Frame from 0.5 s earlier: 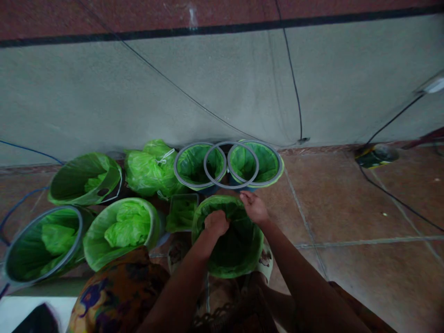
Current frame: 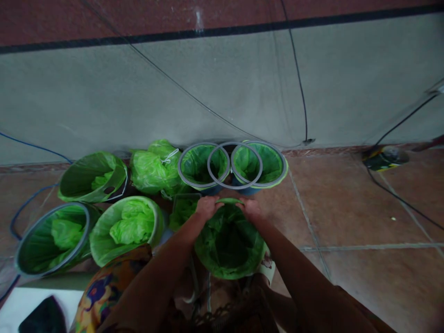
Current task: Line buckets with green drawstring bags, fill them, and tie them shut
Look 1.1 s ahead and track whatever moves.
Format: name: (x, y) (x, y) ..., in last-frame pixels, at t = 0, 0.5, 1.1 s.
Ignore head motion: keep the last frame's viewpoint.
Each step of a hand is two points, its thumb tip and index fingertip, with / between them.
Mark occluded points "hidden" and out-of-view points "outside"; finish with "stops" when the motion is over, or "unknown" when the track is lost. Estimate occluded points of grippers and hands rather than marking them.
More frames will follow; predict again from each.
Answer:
left hand: (224, 205)/(219, 205) (232, 217)/(226, 208) unknown
right hand: (236, 204)/(237, 204) (259, 229)/(258, 233) unknown

